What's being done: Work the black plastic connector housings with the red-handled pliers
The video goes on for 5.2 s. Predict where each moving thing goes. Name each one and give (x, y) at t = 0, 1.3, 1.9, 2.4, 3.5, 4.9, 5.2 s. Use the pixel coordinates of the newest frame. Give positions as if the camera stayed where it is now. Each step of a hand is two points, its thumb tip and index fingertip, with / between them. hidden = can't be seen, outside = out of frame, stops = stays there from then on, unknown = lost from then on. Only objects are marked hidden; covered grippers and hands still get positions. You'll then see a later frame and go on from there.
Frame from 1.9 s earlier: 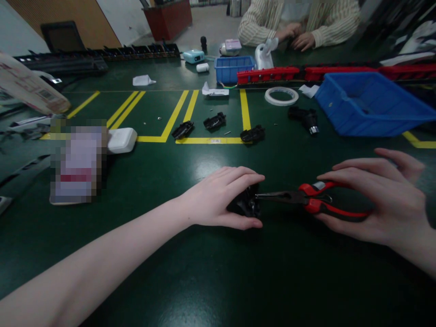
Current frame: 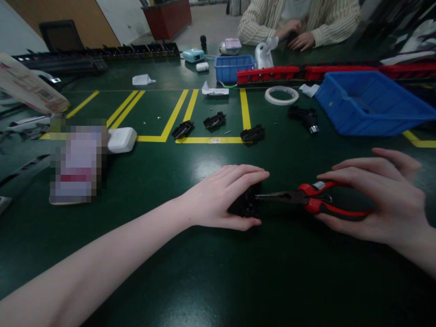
left hand: (261, 227)/(272, 178) (262, 235)/(273, 183) (262, 231)/(277, 190) (262, 226)/(273, 186) (262, 230)/(273, 176) (261, 226)/(273, 177) (257, 225)/(272, 180)

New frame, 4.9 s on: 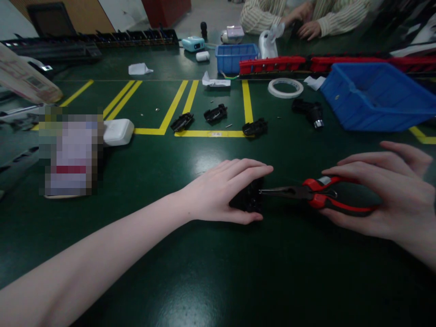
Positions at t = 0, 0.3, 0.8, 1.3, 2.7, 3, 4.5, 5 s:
black plastic connector housing: (249, 197) (247, 200) (246, 200) (247, 199) (246, 181) (253, 186) stops
left hand: (263, 222)/(277, 172) (259, 220)/(276, 175) (257, 219)/(276, 176) (261, 223)/(274, 177) (249, 194)/(250, 170) (252, 198)/(257, 176) unknown
right hand: (322, 202)/(326, 175) (321, 201)/(325, 175) (319, 202)/(325, 176) (319, 204)/(326, 176) (318, 196)/(328, 170) (316, 198)/(326, 171) stops

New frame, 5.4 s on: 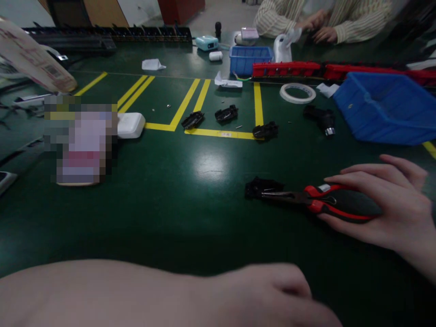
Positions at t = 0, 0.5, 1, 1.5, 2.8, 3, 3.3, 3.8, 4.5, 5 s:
red-handled needle-nose pliers: (317, 199) (323, 198) (325, 196) (322, 198) (320, 203) (320, 204) (323, 203) (319, 204) (329, 197) (321, 180)
black plastic connector housing: (263, 188) (262, 188) (261, 189) (262, 191) (265, 194) stops
right hand: (322, 207)/(331, 183) (325, 206)/(335, 182) (327, 203)/(335, 175) (324, 208)/(333, 183) (325, 213)/(331, 186) (323, 213)/(329, 188) (328, 212)/(331, 187) (324, 213)/(330, 188) (330, 205)/(340, 177) (329, 188)/(343, 164)

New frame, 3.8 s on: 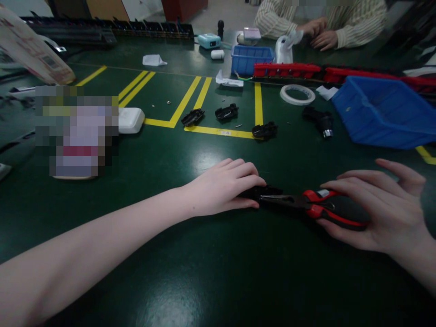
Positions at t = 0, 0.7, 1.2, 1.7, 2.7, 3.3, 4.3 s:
red-handled needle-nose pliers: (315, 203) (325, 197) (318, 180) (322, 182) (305, 179) (304, 178) (311, 194)
left hand: (257, 205)/(264, 186) (258, 211)/(263, 188) (256, 215)/(262, 189) (257, 215)/(261, 187) (257, 213)/(261, 189) (255, 213)/(260, 190) (256, 204)/(259, 184)
right hand: (320, 213)/(326, 188) (326, 205)/(336, 177) (326, 188)/(340, 164) (338, 190)/(338, 175) (312, 189)/(317, 169) (306, 191)/(319, 162) (314, 202)/(328, 174)

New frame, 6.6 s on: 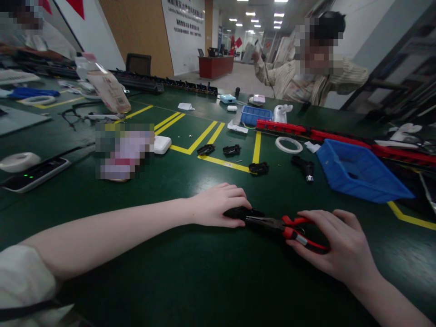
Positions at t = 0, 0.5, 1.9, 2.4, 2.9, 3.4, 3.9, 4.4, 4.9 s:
left hand: (242, 227)/(250, 211) (242, 228)/(247, 217) (242, 223)/(246, 217) (242, 218)/(244, 216) (242, 215)/(246, 215) (243, 223)/(245, 217) stops
right hand: (291, 236)/(298, 215) (298, 234)/(301, 214) (290, 235)/(296, 214) (295, 229)/(306, 204) (294, 231)/(299, 208) (292, 235)/(289, 213) (292, 241)/(287, 221) stops

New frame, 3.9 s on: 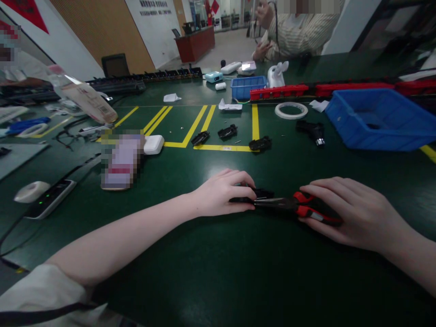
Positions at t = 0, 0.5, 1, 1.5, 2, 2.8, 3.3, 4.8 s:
red-handled needle-nose pliers: (302, 204) (302, 204) (302, 204) (301, 206) (303, 203) (301, 208) (301, 212) (304, 186)
black plastic connector housing: (258, 196) (257, 196) (257, 195) (258, 196) (256, 196) (252, 200) (252, 204) (255, 206)
left hand: (251, 208)/(253, 201) (251, 207)/(254, 199) (251, 208)/(254, 200) (251, 208)/(254, 199) (255, 210)/(256, 189) (255, 216)/(242, 199) (255, 222)/(241, 202) (255, 223)/(241, 204)
right hand: (307, 213)/(300, 194) (307, 212)/(299, 193) (309, 211)/(301, 191) (305, 214)/(299, 196) (307, 216)/(303, 194) (303, 220)/(298, 199) (304, 222)/(297, 201) (322, 198)/(310, 176)

